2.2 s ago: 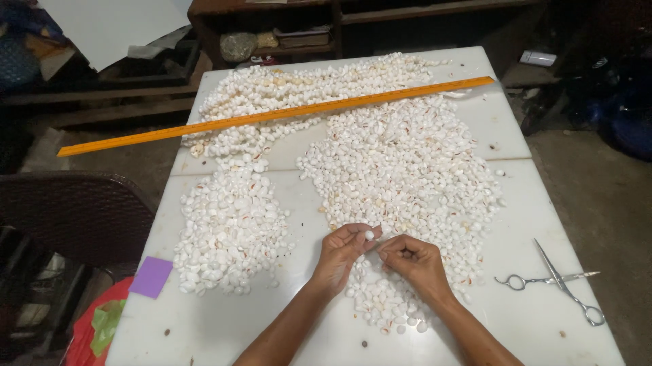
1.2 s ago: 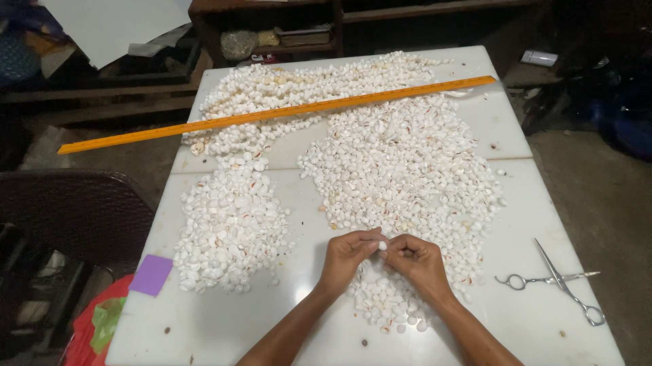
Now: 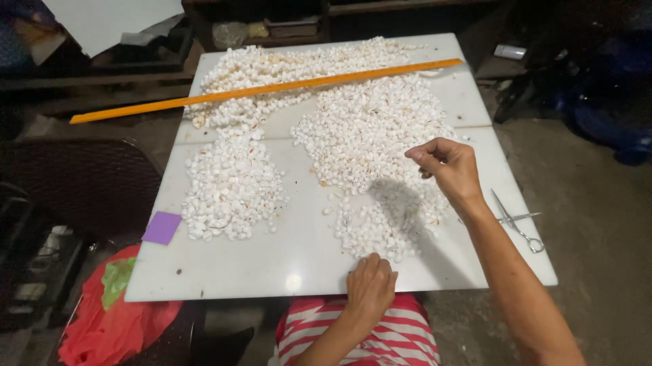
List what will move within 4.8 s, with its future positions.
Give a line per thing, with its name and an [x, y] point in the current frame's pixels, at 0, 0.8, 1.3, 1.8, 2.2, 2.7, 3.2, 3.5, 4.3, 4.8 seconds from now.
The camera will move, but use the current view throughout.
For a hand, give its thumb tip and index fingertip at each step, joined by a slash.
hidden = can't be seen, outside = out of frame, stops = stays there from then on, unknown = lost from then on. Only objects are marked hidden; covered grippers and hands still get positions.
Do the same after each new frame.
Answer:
short strand of white shells on a thread: hidden [311, 266] [308, 258] [303, 245] [293, 241] [308, 242] [300, 240] stops
left hand: [393, 273]/[383, 276] [297, 256]/[296, 264] [295, 246]/[296, 249] [282, 233]/[282, 236] [272, 234]/[273, 238] [277, 226]/[277, 229] [345, 238]/[352, 243] [352, 241]/[353, 244] [349, 240]/[354, 239] [367, 251]/[370, 248]
right hand: [414, 152]/[413, 155] [342, 323]/[346, 332] unknown

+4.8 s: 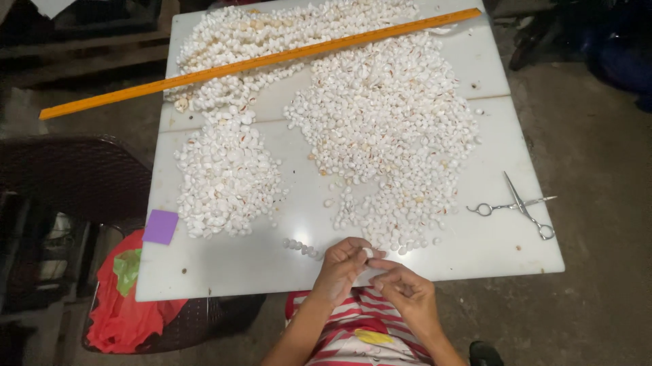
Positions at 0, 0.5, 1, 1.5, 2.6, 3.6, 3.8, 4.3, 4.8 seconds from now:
small white shell: [368, 252] [366, 256] [369, 281] hidden hidden hidden hidden hidden hidden
left hand: [366, 253]/[369, 248] [366, 257]/[367, 252] [366, 274]/[368, 272] [341, 228]/[342, 219] [357, 243]/[361, 242] [350, 225]/[348, 221] [351, 224]/[347, 222] [360, 241]/[368, 237] [366, 250]/[372, 244]
right hand: [376, 284]/[375, 285] [372, 280]/[372, 283] [366, 292]/[368, 273] [377, 278]/[373, 282] [369, 271]/[367, 274] [384, 267]/[381, 271] [383, 267]/[382, 272] [371, 275]/[369, 277] [373, 271]/[371, 271]

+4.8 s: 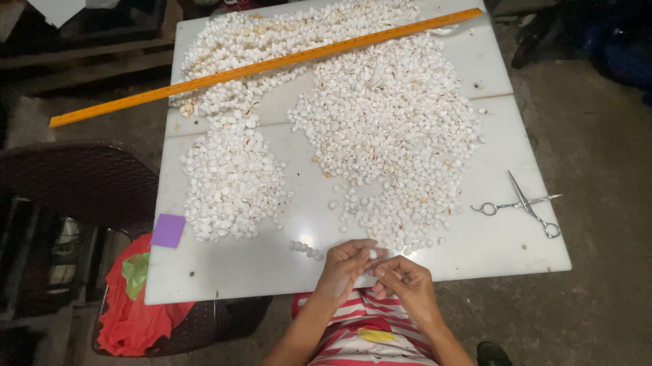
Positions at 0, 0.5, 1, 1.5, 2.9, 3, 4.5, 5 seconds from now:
left hand: [371, 252]/[377, 246] [373, 255]/[379, 261] [364, 228]/[368, 230] [368, 226]/[371, 221] [382, 262]/[385, 249] [382, 266]/[385, 258] [381, 230]/[389, 223] [379, 240]/[386, 237]
right hand: [379, 273]/[377, 273] [384, 271]/[379, 274] [399, 272]/[394, 272] [399, 263]/[397, 266] [387, 268]/[385, 269] stops

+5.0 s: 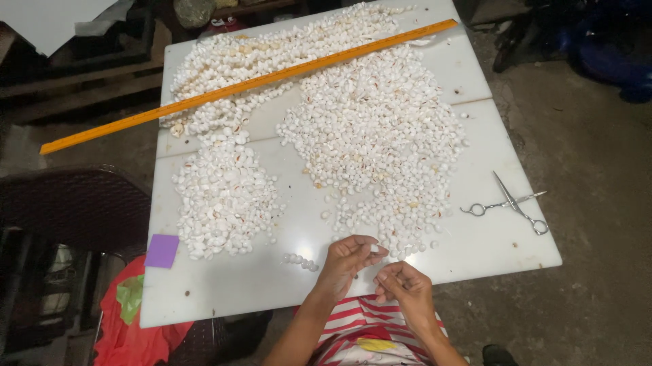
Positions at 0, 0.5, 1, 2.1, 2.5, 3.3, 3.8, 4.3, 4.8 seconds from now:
small white shell: [374, 248] [371, 252] [376, 270] hidden hidden hidden hidden hidden hidden
small white shell: hidden hidden hidden hidden hidden [371, 241] [378, 255] [385, 272] hidden
left hand: [371, 246]/[377, 243] [368, 252]/[374, 244] [372, 264]/[378, 266] [355, 223]/[356, 221] [359, 218]/[362, 222] [373, 246]/[370, 227] [381, 261]/[380, 245] [380, 262]/[381, 264] [339, 213]/[350, 209]
right hand: [381, 274]/[380, 278] [380, 279]/[379, 281] [385, 271]/[379, 272] [386, 269]/[387, 274] [394, 265]/[390, 269] [383, 271]/[382, 276] [382, 268]/[382, 271] [389, 266]/[378, 268] [387, 275]/[385, 280]

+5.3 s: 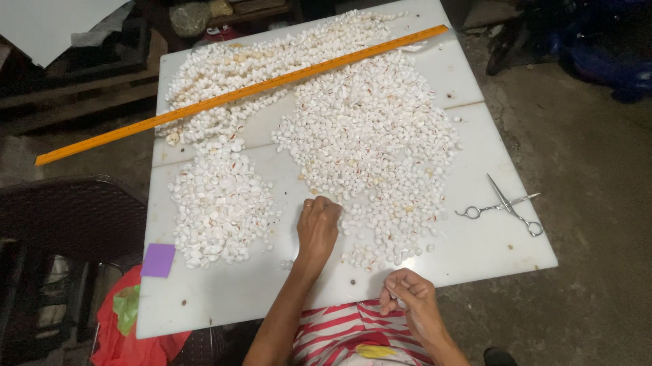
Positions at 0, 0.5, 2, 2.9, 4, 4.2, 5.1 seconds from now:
left hand: [325, 216]/[338, 216] [346, 214]/[348, 212] [366, 246]/[373, 250] [370, 271]/[372, 272] [261, 205]/[252, 202] [248, 208]/[241, 202] [334, 208]/[332, 207]
right hand: [388, 282]/[386, 286] [386, 275]/[384, 276] [381, 271]/[380, 277] [377, 283]/[371, 281] [386, 276]/[383, 282] [384, 277]/[382, 282] [401, 280]/[400, 285]

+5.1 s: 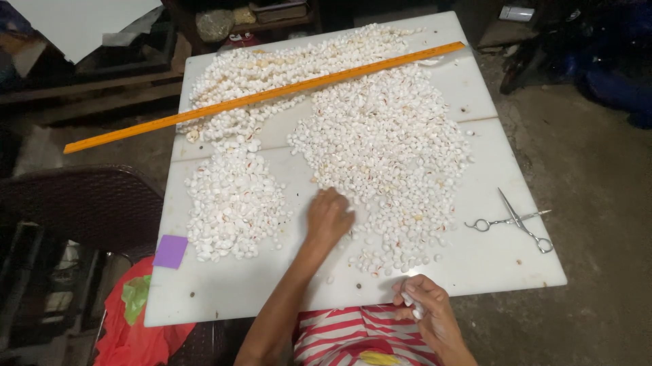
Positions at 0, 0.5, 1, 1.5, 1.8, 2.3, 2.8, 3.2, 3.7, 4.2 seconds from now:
left hand: [343, 212]/[342, 210] [255, 221]/[246, 212] [364, 257]/[370, 267] [367, 245]/[371, 254] [369, 247]/[368, 250] [369, 252]/[367, 249] [374, 252]/[377, 251] [377, 258]/[383, 261] [380, 263]/[386, 269] [383, 267]/[390, 269]
right hand: [407, 285]/[406, 291] [402, 289]/[402, 298] [402, 293]/[401, 297] [399, 288]/[399, 292] [400, 288]/[398, 291] [394, 289]/[391, 291] [390, 291]/[388, 295] [389, 292]/[388, 298] [388, 291]/[386, 298] [388, 280]/[386, 285]

